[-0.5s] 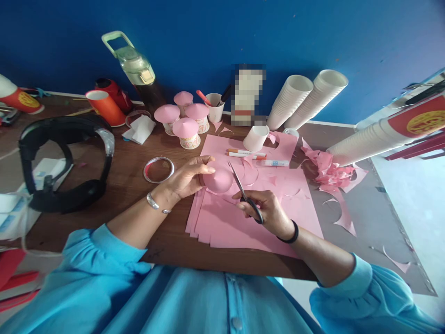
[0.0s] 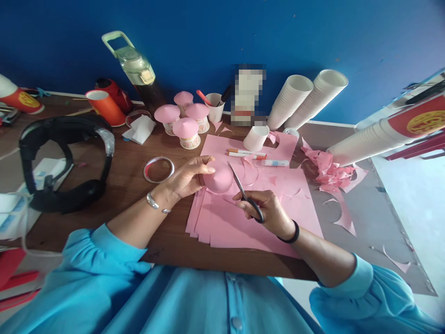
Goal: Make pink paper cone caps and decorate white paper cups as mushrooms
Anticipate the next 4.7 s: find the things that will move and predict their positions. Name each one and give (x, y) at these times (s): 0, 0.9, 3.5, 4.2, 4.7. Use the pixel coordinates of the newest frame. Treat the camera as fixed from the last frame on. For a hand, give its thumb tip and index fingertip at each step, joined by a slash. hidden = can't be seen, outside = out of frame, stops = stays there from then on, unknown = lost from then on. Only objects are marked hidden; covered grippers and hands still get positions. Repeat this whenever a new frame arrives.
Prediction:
pink paper cone cap: (218, 179) (218, 178) hidden (189, 166) (189, 166)
black-handled scissors: (245, 196) (245, 195) hidden hidden (327, 196)
right hand: (235, 203)/(234, 204) (236, 205)/(233, 202) (279, 191)/(274, 196) (269, 171)/(266, 172) (263, 184)/(258, 188)

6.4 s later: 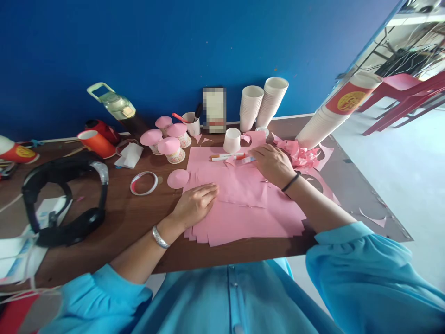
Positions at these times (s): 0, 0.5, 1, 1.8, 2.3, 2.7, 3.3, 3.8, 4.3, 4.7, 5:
white paper cup: (232, 140) (232, 140) (232, 140) (231, 168) (204, 165) (208, 179) (206, 179) (191, 165) (193, 167) stops
pink paper sheet with cutouts: (242, 190) (242, 190) (242, 190) (242, 190) (242, 190) (242, 190) (242, 190) (242, 190) (242, 190) (234, 195) (231, 191)
left hand: (215, 197)/(221, 193) (215, 196)/(220, 195) (214, 183)/(220, 178) (233, 171)/(233, 153) (206, 173)/(203, 153) (207, 183)/(213, 164) (208, 185)/(211, 164) (195, 172)/(187, 152) (196, 172)/(188, 154) stops
right hand: (256, 158)/(248, 155) (246, 161)/(238, 158) (243, 170)/(235, 171) (241, 170)/(237, 172) (243, 170)/(234, 169) (232, 185)/(227, 184) (222, 181)/(225, 186) (241, 181)/(240, 181) (224, 176)/(224, 182) (229, 182)/(228, 186) (234, 168)/(233, 173)

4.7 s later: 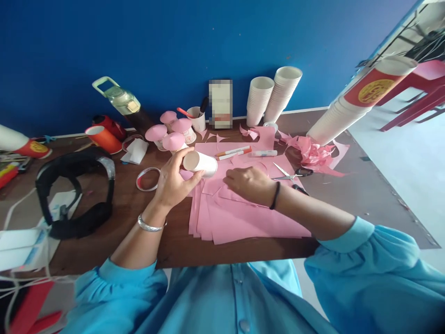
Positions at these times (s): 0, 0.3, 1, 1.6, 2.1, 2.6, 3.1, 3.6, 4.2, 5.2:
white paper cup: (200, 163) (200, 164) (212, 173) (221, 181) (227, 180) (193, 159) (216, 174) (229, 188) (223, 188) (224, 189)
pink paper sheet with cutouts: (241, 194) (237, 188) (246, 182) (251, 186) (254, 190) (245, 182) (246, 184) (256, 194) stops
left hand: (203, 170)/(195, 150) (203, 170)/(193, 150) (213, 180)/(209, 157) (222, 188)/(220, 165) (225, 187)/(225, 162) (198, 166)/(185, 142) (217, 182)/(213, 157) (229, 198)/(230, 169) (227, 196)/(228, 171) (213, 175)/(218, 168)
right hand: (234, 180)/(233, 184) (240, 165)/(238, 169) (258, 201)/(256, 207) (241, 214)/(246, 217) (242, 224)/(245, 224) (243, 207)/(242, 210) (247, 212)/(247, 217) (259, 177)/(261, 175) (239, 145)/(240, 148) (235, 143)/(233, 146)

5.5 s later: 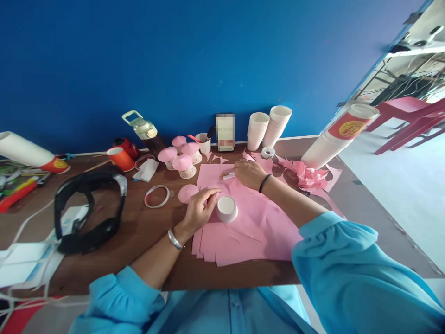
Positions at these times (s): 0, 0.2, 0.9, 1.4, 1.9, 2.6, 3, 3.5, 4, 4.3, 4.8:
white marker with orange tip: (230, 176) (230, 177) (244, 176) (231, 173) (248, 175) (259, 164) (226, 147) (225, 139) (226, 140) (234, 150) (251, 166)
left hand: (217, 195)/(222, 192) (216, 195)/(221, 192) (227, 171)/(226, 171) (229, 177)/(230, 175) (232, 182)/(233, 175) (225, 184)/(230, 178) (223, 185)/(230, 180) (221, 183)/(225, 183) (221, 183)/(225, 182) (221, 182)/(225, 181) (214, 175)/(219, 173)
right hand: (237, 171)/(236, 173) (235, 172)/(235, 174) (235, 178)/(233, 176) (230, 182)/(229, 185) (242, 170)/(236, 175) (254, 164)/(248, 164) (233, 159)/(229, 158) (232, 149)/(226, 150) (233, 149)/(227, 147) (239, 158)/(230, 156) (247, 170)/(233, 165)

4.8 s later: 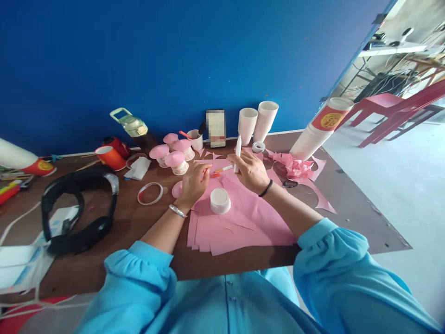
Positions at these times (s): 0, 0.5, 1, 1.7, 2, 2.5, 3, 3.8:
white marker with orange tip: (238, 154) (253, 169) (245, 171) (239, 161) (233, 178) hidden hidden hidden
left hand: (207, 169)/(211, 167) (211, 171)/(214, 166) (208, 185)/(207, 190) (228, 189)/(232, 188) (219, 190)/(223, 189) (237, 178)/(237, 177) (171, 152)/(167, 153) (211, 186)/(215, 192)
right hand: (238, 163)/(225, 159) (248, 174)/(238, 165) (244, 178)/(235, 172) (240, 170)/(232, 170) (242, 181)/(231, 179) (200, 132)/(194, 133) (222, 184)/(213, 188) (224, 182)/(224, 192)

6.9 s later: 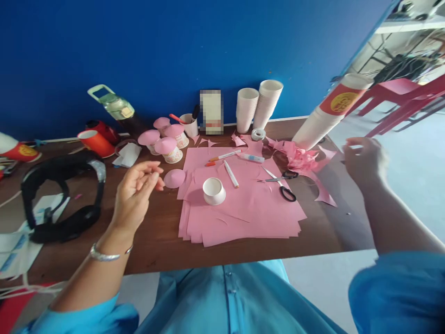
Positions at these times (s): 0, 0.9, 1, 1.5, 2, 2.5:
white paper cup: (213, 191) (213, 191) (213, 191) (212, 175) (214, 178) (215, 178)
white marker with orange tip: (231, 173) (262, 175) (279, 164) (267, 160) (243, 183) (268, 213)
right hand: (339, 145)/(339, 145) (242, 176)/(242, 173) (254, 165)/(251, 160) (253, 161)/(248, 155) (223, 193)/(222, 181) (235, 204)/(226, 196)

